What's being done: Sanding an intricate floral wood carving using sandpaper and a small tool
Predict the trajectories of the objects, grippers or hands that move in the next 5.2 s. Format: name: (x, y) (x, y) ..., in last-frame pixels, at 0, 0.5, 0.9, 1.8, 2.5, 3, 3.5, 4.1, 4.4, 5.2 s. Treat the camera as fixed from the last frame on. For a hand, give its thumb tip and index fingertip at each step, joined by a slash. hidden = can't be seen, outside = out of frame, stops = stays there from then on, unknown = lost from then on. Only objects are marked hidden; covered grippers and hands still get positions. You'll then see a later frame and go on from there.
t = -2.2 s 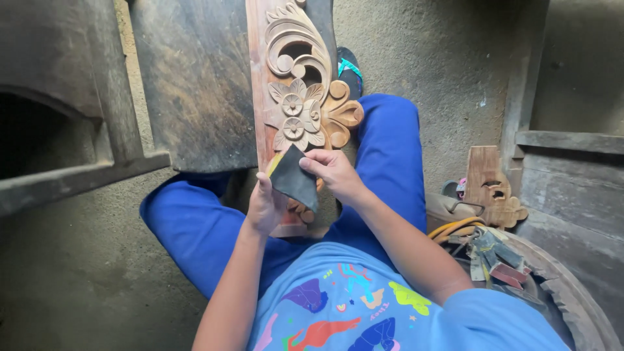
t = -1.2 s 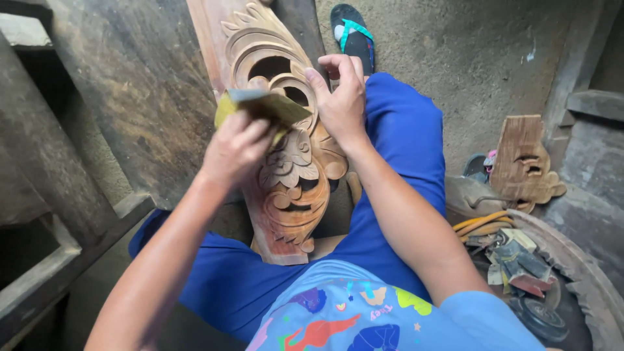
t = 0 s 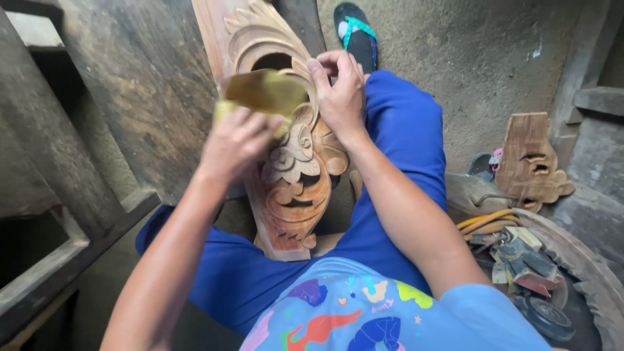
carved floral wooden panel: (285, 137) (281, 134) (281, 134) (297, 130) (264, 128) (269, 135) (273, 134) (277, 133) (278, 134) (274, 128)
gray sandpaper sheet with yellow back: (261, 98) (234, 84) (261, 99) hidden (308, 162) (297, 133) (302, 143) (307, 162) (341, 196) (270, 236)
left hand: (267, 129)/(279, 121) (239, 93)/(234, 92) (287, 109)/(268, 104) (294, 100)/(294, 99) (290, 148)/(290, 147) (219, 109)/(209, 97) (219, 108)/(209, 96) (217, 110)/(210, 98) (245, 124)/(236, 112) (272, 235)/(270, 213)
right hand: (313, 64)/(318, 65) (273, 112)/(278, 85) (267, 107)/(272, 109) (331, 56)/(334, 55) (285, 160)/(292, 152) (280, 123)/(299, 126) (284, 132)/(293, 124) (288, 151)/(278, 135) (343, 177)/(350, 169) (524, 290)/(535, 285)

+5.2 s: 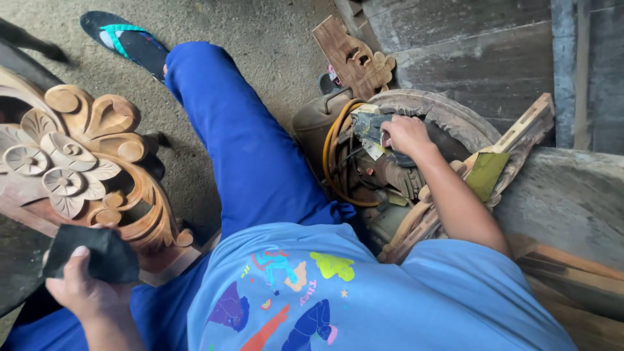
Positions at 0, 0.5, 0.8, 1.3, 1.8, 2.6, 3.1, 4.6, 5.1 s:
carved floral wooden panel: (39, 156) (39, 156) (39, 156) (17, 161) (15, 162) (7, 162) stops
gray sandpaper sheet with yellow back: (93, 255) (176, 231) (131, 207) outside outside outside outside outside outside
folded red sandpaper piece: hidden (295, 132) (165, 206) outside outside outside (1, 145) hidden hidden
left hand: (88, 251)/(78, 235) (198, 219)/(172, 189) (152, 208)/(147, 194) outside outside outside outside outside outside
right hand: (385, 146)/(389, 137) (311, 125)/(298, 115) (170, 191)/(164, 194) (23, 136)/(19, 126) (23, 137)/(40, 131) (21, 112)/(6, 120) (5, 128)/(6, 132) (7, 123)/(8, 118) (34, 105)/(35, 110)

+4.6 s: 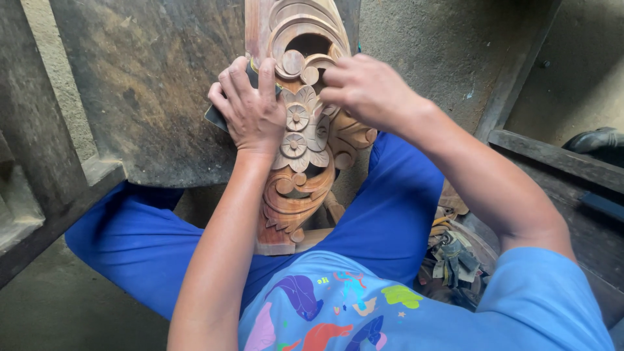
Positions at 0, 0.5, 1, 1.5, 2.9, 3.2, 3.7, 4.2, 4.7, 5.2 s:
gray sandpaper sheet with yellow back: (239, 95) (238, 95) (240, 110) (258, 214) (360, 202) (389, 164) (324, 94) (339, 90) (345, 110) (324, 154)
folded red sandpaper piece: hidden hidden (478, 184) (473, 270) (164, 81) stops
left hand: (257, 81)/(268, 62) (261, 77)/(271, 63) (285, 83)/(267, 68) (252, 197)/(230, 168) (335, 208)/(325, 202) (340, 192)/(332, 191) (258, 90)/(255, 84) (258, 90)/(256, 81) (257, 89)/(255, 81) (255, 91)/(256, 87)
right hand: (330, 100)/(335, 98) (357, 106)/(351, 106) (486, 190)/(482, 188) (474, 273)/(477, 271) (368, 179)/(377, 171) (381, 148)/(382, 148) (313, 102)/(335, 91) (326, 96)/(348, 86) (343, 116)/(357, 106) (310, 136)/(328, 137)

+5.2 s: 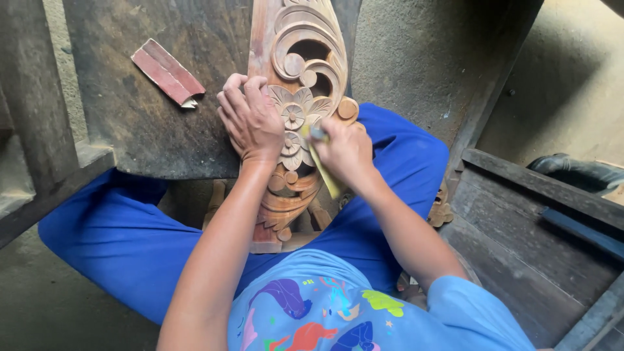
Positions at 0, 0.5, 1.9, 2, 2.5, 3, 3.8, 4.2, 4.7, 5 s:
carved floral wooden panel: (294, 116) (293, 117) (293, 115) (294, 118) (294, 117) (294, 117) (297, 116) (290, 104) stops
gray sandpaper sheet with yellow back: (320, 154) (312, 123) (358, 158) (373, 165) (344, 178) (338, 220) (357, 227) (362, 215) (318, 206) (345, 195)
left hand: (263, 87)/(263, 84) (264, 86)/(263, 84) (263, 87)/(262, 82) (269, 103)/(269, 98) (323, 169)/(324, 172) (314, 205)/(309, 189) (288, 204)/(260, 180) (240, 186)/(239, 162) (339, 224)/(313, 202) (334, 200)/(336, 196)
right hand: (308, 137)/(325, 139) (302, 104)/(317, 106) (354, 155)/(350, 142) (366, 160)/(370, 155) (353, 173)/(352, 171) (325, 237)/(332, 181) (359, 220)/(362, 220) (367, 210)/(369, 210) (319, 245)/(326, 209) (357, 195)/(368, 163)

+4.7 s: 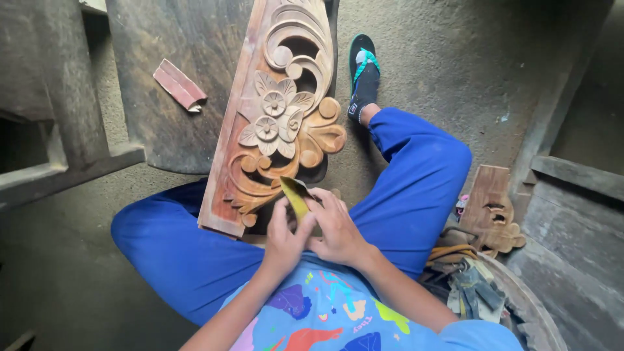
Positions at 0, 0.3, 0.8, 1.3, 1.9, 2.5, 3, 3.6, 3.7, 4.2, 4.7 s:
gray sandpaper sheet with yellow back: (296, 198) (318, 187) (339, 195) (327, 181) (311, 156) (314, 187) (305, 197) (315, 210) (328, 184) (330, 142) (312, 126)
left hand: (315, 216)/(295, 195) (304, 190)/(308, 187) (323, 198)/(322, 197) (305, 118)/(300, 100) (286, 102)/(293, 108) (298, 177)/(296, 169) (299, 205)/(302, 193) (249, 184)/(230, 177) (243, 179)/(205, 152) (245, 162)/(219, 140) (241, 69)/(223, 51)
right hand: (298, 238)/(302, 201) (331, 187)/(349, 156) (335, 181)/(337, 173) (342, 174)/(342, 169) (316, 153)/(312, 154) (330, 163)/(355, 137) (303, 213)/(304, 198) (310, 185)/(311, 185) (318, 157)/(326, 159) (322, 113)/(327, 117) (298, 100)/(305, 103)

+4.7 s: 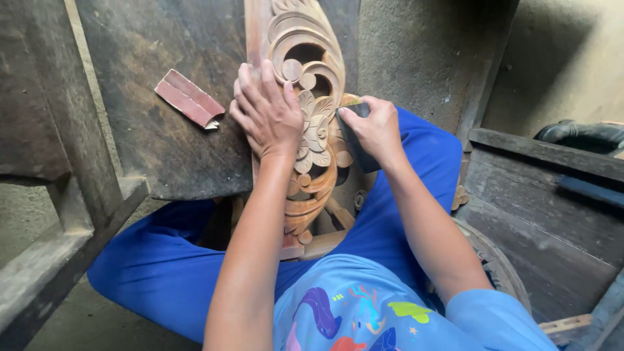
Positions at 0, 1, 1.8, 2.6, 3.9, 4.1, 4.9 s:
gray sandpaper sheet with yellow back: (358, 137) (373, 80) (368, 101) (355, 147) (367, 107) (363, 118) (351, 160)
left hand: (284, 83)/(264, 62) (283, 83)/(261, 63) (285, 82)/(261, 62) (286, 82)/(264, 62) (266, 98)/(263, 70) (262, 100)/(262, 75) (267, 88)/(266, 71)
right hand: (342, 111)/(347, 113) (338, 111)/(331, 112) (344, 147)/(334, 143) (338, 115)/(337, 111) (307, 138)/(311, 133) (329, 107)/(319, 108) (334, 122)/(338, 120)

